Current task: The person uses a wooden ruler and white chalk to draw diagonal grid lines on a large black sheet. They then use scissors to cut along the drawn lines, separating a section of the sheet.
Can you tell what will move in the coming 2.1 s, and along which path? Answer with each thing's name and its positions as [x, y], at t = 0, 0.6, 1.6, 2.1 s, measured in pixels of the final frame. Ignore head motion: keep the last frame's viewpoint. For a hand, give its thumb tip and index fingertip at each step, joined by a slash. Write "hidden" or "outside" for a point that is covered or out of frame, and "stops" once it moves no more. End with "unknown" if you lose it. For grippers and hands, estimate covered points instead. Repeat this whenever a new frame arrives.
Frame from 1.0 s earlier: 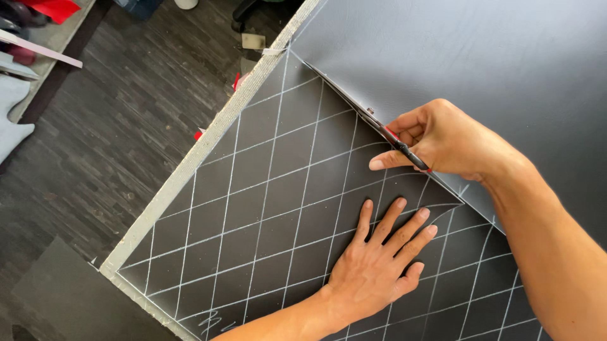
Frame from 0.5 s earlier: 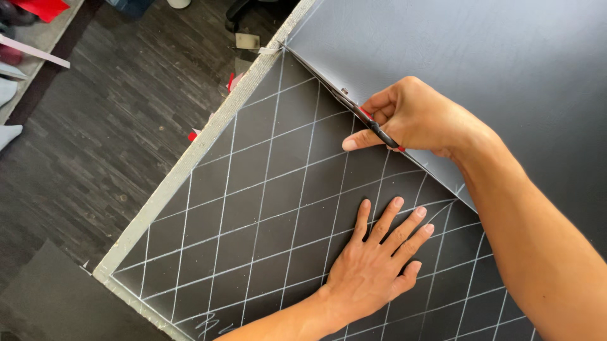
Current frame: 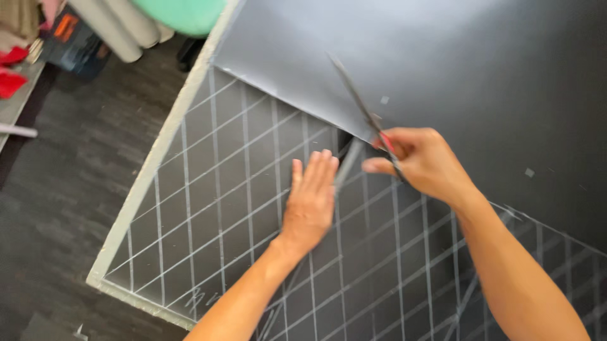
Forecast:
scissors with red and black handles: [374, 125] outside outside outside
black panel with chalk grid: [232, 204] [239, 139] [305, 219] [305, 219]
black panel with chalk grid: [394, 265] [394, 265] [218, 287] [242, 324]
left hand: [332, 190]/[332, 157] [271, 179]/[286, 136] [294, 259]/[301, 225] outside
right hand: [369, 171]/[384, 155] outside outside outside

